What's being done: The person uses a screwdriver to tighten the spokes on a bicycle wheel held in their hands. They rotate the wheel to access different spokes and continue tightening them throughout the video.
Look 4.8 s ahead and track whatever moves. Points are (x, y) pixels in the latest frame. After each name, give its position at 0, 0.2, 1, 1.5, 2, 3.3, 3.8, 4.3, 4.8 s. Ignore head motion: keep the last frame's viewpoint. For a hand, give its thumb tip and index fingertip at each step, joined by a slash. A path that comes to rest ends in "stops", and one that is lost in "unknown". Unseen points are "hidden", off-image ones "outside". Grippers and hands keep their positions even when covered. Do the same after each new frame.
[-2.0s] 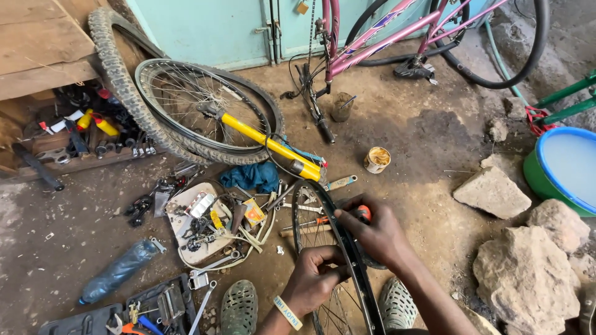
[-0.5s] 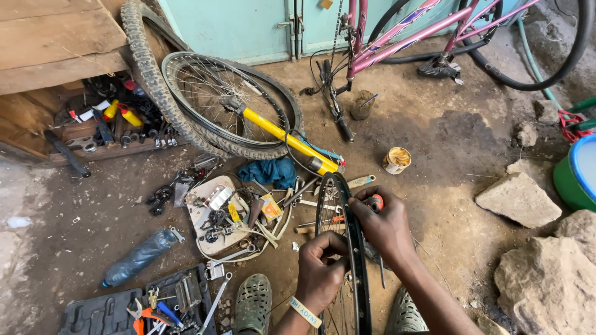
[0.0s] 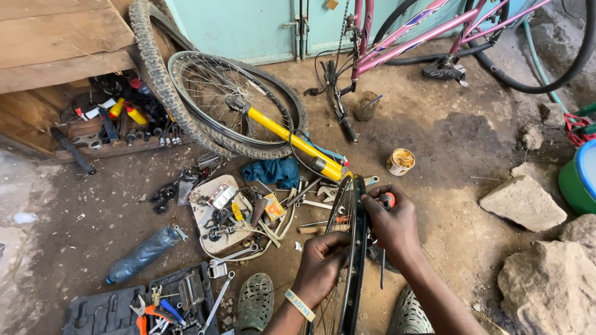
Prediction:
black spoked bicycle wheel rim: (346, 259) (345, 258) (344, 259) (341, 259) (340, 261) (341, 243) (342, 249) (354, 260) (360, 261)
orange-handled screwdriver: (386, 228) (385, 230) (382, 230) (381, 231) (370, 241) (392, 293) (401, 234) (396, 246) (390, 224)
left hand: (358, 250)/(362, 245) (356, 249)/(355, 246) (354, 248)/(351, 239) (349, 253)/(347, 250) (354, 248)/(350, 244) (363, 254)/(353, 264) (357, 245)/(359, 251) (350, 265)/(358, 261) (362, 248)/(362, 247)
right hand: (365, 198)/(369, 199) (364, 198)/(369, 199) (364, 197)/(370, 198) (360, 199)/(366, 200) (352, 253)/(350, 240) (386, 273)/(390, 275) (405, 190)/(410, 204) (364, 214)/(368, 215) (369, 223)/(375, 218)

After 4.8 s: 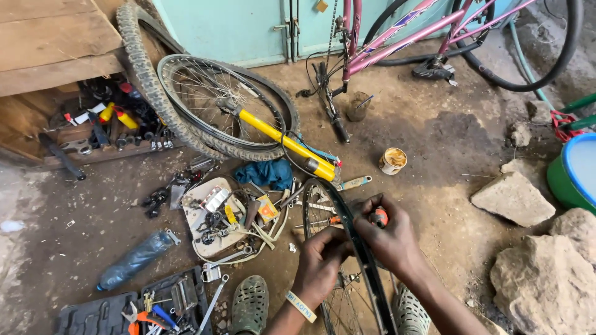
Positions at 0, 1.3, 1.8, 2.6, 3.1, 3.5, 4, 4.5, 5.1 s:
black spoked bicycle wheel rim: (352, 259) (358, 257) (352, 251) (331, 271) (316, 296) (316, 301) stops
orange-handled screwdriver: (381, 221) (382, 229) (382, 242) (393, 279) (379, 302) (374, 303) (378, 309) (372, 313) (357, 313)
left hand: (354, 246)/(354, 245) (360, 262)/(361, 263) (344, 258)/(351, 260) (362, 288)/(359, 282) (351, 306)/(346, 303) (354, 309)/(352, 299) (357, 309)/(350, 304) stops
right hand: (360, 221)/(366, 216) (349, 220)/(354, 233) (346, 212)/(356, 227) (414, 243)/(412, 250) (373, 305)/(395, 284) (369, 302)/(393, 293) (367, 309)/(396, 300) outside/(382, 289) (400, 326)/(365, 314)

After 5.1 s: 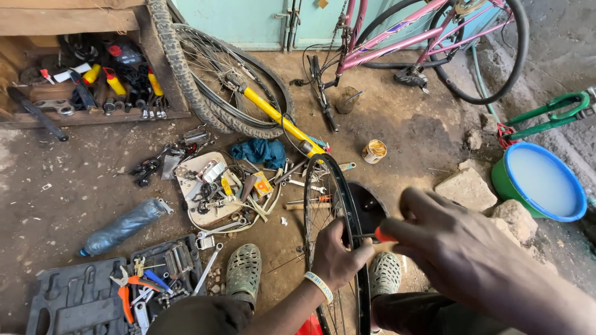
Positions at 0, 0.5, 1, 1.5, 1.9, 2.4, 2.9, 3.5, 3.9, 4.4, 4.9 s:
black spoked bicycle wheel rim: (336, 242) (338, 243) (340, 242) (345, 258) (353, 264) (357, 264) (358, 264) (358, 263) (358, 263) (357, 263) (346, 252)
orange-handled screwdriver: (382, 234) (390, 230) (390, 231) (385, 231) (396, 240) (410, 237) (416, 233) (414, 233) (416, 230) (416, 239) (416, 209)
left hand: (371, 242)/(360, 243) (372, 242)/(363, 242) (369, 241)/(363, 238) (373, 244)/(363, 237) (377, 243)/(373, 232) (388, 247)/(373, 245) (390, 245)/(373, 246) (395, 248)/(369, 249) (394, 248)/(368, 251) (384, 245)/(373, 244) (353, 246)/(352, 244)
right hand: (415, 241)/(389, 233) (389, 259)/(399, 210) (403, 235)/(390, 231) (355, 249)/(399, 223) (375, 227)/(413, 222) (432, 243)/(403, 232) (410, 238)/(423, 234) (420, 245)/(404, 211) (397, 245)/(430, 230) (446, 240)/(421, 248) (438, 216)/(448, 219)

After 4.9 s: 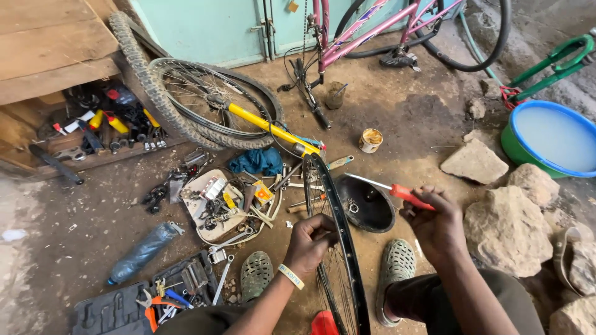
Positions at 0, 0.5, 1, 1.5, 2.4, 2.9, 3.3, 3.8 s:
orange-handled screwdriver: (396, 191) (409, 216) (363, 241) (367, 238) (368, 242) (377, 234) (382, 232) (369, 242)
left hand: (342, 237)/(339, 235) (347, 237)/(350, 236) (348, 238)/(342, 236) (348, 232)/(349, 229) (349, 237)/(346, 236) (354, 235)/(348, 233) (355, 239)/(355, 235) (353, 240)/(347, 233)
right hand: (418, 193)/(428, 195) (422, 190)/(438, 178) (349, 240)/(349, 233) (350, 230)/(349, 222) (352, 236)/(350, 233) (356, 229)/(354, 221) (359, 229)/(356, 222) (352, 238)/(351, 235)

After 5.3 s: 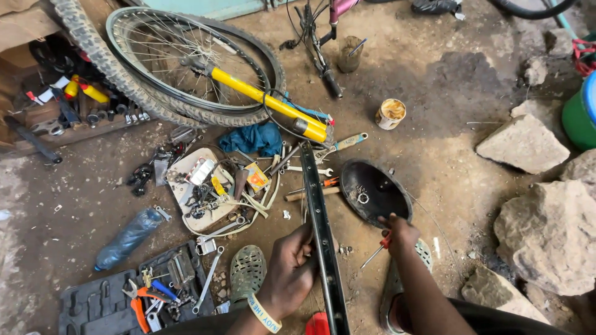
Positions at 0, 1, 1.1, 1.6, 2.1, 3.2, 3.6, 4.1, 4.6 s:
black spoked bicycle wheel rim: (322, 240) (324, 245) (329, 242) (336, 226) (332, 223) (306, 256) (303, 262) (306, 274) (305, 276)
orange-handled screwdriver: (384, 244) (367, 243) (365, 239) (370, 221) (371, 219) (334, 213) (346, 202) (338, 234) (334, 235)
left hand: (331, 250)/(335, 250) (331, 244)/(328, 246) (332, 243)/(330, 242) (346, 220)/(349, 215) (336, 230)/(330, 228) (340, 260)/(332, 242) (339, 262)/(326, 252) stops
right hand: (392, 216)/(394, 223) (321, 188)/(327, 191) (323, 185)/(329, 187) (335, 163)/(343, 173) (338, 160)/(344, 173) (324, 190)/(357, 172) (333, 211)/(364, 170) (320, 239)/(350, 208) (317, 243)/(349, 216)

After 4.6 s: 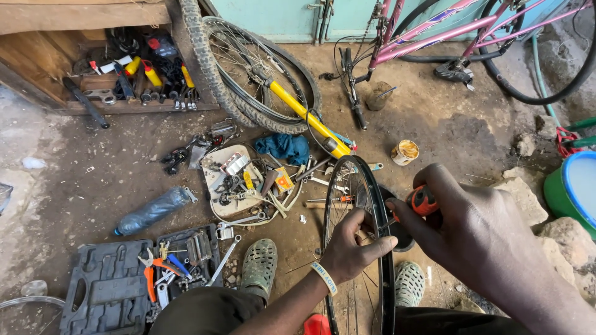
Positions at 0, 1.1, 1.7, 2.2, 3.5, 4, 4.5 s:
orange-handled screwdriver: (412, 207) (403, 213) (408, 219) (413, 215) (403, 217) (411, 208) (406, 217)
right hand: (397, 211)/(425, 195) (399, 222)/(403, 216) (429, 220)/(402, 225) (399, 221)/(428, 211) (399, 224)/(413, 215) (390, 233)/(417, 194) (427, 213)/(409, 221)

